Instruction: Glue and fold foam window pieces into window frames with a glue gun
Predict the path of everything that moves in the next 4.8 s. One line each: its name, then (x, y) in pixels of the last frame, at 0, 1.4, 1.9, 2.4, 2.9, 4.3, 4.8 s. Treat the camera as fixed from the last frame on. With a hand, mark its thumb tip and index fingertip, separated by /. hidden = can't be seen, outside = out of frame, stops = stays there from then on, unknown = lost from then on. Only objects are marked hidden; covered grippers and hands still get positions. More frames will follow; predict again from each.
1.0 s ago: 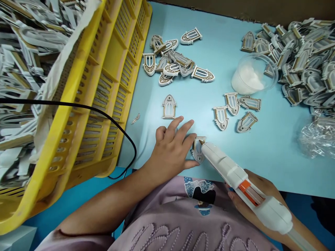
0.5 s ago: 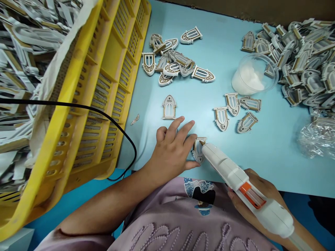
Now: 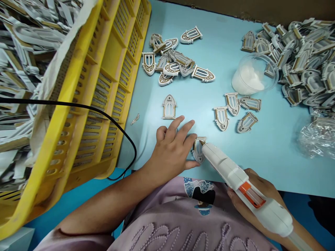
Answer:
white and orange hot glue gun: (247, 189) (303, 185) (246, 195) (232, 188) (231, 190) hidden (280, 183)
white and gold arched foam window: (199, 149) (207, 128) stops
white and gold arched foam window: hidden (169, 133) (189, 145) (189, 145) (189, 145) (189, 146) (184, 141)
left hand: (199, 161)/(196, 139) (180, 135)/(176, 125) (195, 171)/(187, 134) (191, 159)/(187, 133) (191, 158)/(187, 133) (190, 165)/(192, 129) (192, 169)/(184, 128)
right hand: (233, 185)/(237, 189) (268, 196)/(267, 191) (229, 194)/(228, 193) (224, 186)/(221, 186) (223, 188)/(223, 190) unknown

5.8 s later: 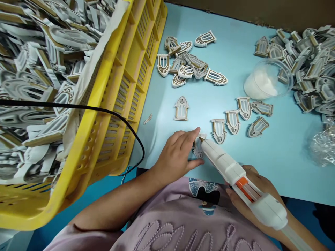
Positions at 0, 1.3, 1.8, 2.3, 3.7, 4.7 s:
white and orange hot glue gun: (243, 183) hidden hidden (328, 175) outside outside
white and gold arched foam window: (199, 146) (201, 146) (205, 155) (205, 155) (255, 166) (232, 153)
white and gold arched foam window: (181, 109) (181, 109) (189, 128) (189, 128) (201, 134) (201, 134)
left hand: (204, 162)/(201, 130) (206, 168)/(201, 129) (192, 152)/(198, 140) (195, 161)/(209, 144) (246, 145)/(243, 155) (248, 151)/(283, 178)

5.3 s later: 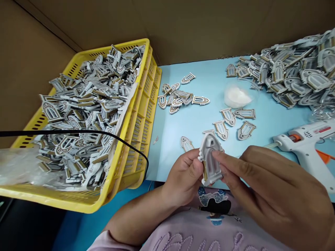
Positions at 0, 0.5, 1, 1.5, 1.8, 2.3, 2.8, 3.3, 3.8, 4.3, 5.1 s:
white and gold arched foam window: (211, 160) (212, 161) (209, 156) (209, 156) (210, 157) (210, 157) (212, 160) (212, 158) (208, 153) (209, 155) (211, 161)
left hand: (199, 160)/(220, 157) (201, 162)/(221, 161) (210, 170)/(214, 150) (213, 167)/(215, 154) (206, 164)/(215, 152) (204, 165)/(214, 150) (211, 171)/(220, 156) (205, 161)/(217, 164) (194, 150)/(218, 153) (198, 153)/(219, 155) (198, 156)/(220, 170)
right hand: (224, 169)/(215, 153) (233, 167)/(223, 160) (220, 161)/(218, 158) (221, 156)/(219, 164) (224, 154)/(224, 161) (224, 153)/(220, 156) (222, 150)/(219, 154) (227, 151)/(227, 159) (254, 163)/(257, 175) (225, 156)/(222, 146) (227, 151)/(225, 157)

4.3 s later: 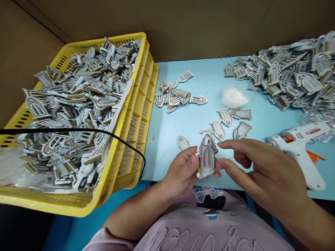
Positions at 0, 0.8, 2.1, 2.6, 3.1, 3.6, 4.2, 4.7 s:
white and gold arched foam window: (207, 155) (208, 162) (204, 160) (202, 154) (201, 154) (200, 154) (202, 153) (203, 153)
left hand: (196, 155)/(217, 156) (196, 158)/(217, 171) (186, 153)/(219, 160) (191, 152)/(213, 147) (192, 156)/(207, 144) (188, 155)/(206, 146) (200, 163)/(203, 144) (203, 159)/(205, 144)
right hand: (223, 158)/(220, 148) (225, 152)/(223, 158) (305, 156)/(291, 170) (214, 178)/(215, 155) (215, 167)/(215, 156) (219, 162)/(215, 167) (216, 169)/(213, 173) (224, 172)/(225, 182)

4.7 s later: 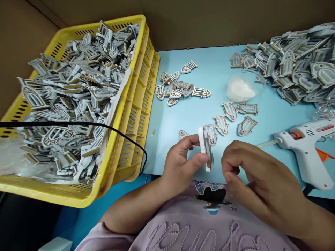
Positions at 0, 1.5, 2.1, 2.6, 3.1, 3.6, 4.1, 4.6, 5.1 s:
white and gold arched foam window: (205, 149) (218, 145) (209, 141) (211, 137) (209, 136) (151, 134) hidden hidden (164, 151)
left hand: (205, 155)/(207, 139) (216, 157)/(217, 136) (196, 142)/(217, 140) (202, 143)/(214, 128) (213, 149)/(204, 126) (161, 128)/(201, 127) (162, 130)/(205, 131) (180, 143)/(217, 135) (168, 142)/(208, 140)
right hand: (228, 169)/(229, 180) (218, 157)/(217, 163) (267, 216)/(272, 224) unknown

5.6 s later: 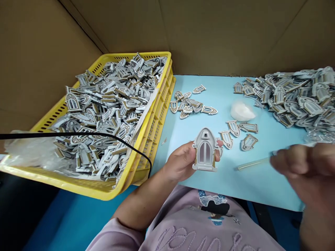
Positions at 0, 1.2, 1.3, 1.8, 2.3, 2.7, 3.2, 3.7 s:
white and gold arched foam window: (219, 144) (219, 144) (219, 147) (240, 162) (234, 144) (239, 153) stops
white and gold arched foam window: (205, 150) (279, 121) stops
left hand: (192, 148)/(219, 152) (220, 158)/(214, 137) (219, 159)/(215, 139) (229, 180)/(239, 141) (224, 147)/(229, 134) (226, 150)/(237, 145) (228, 145)/(240, 147) (225, 145)/(240, 142)

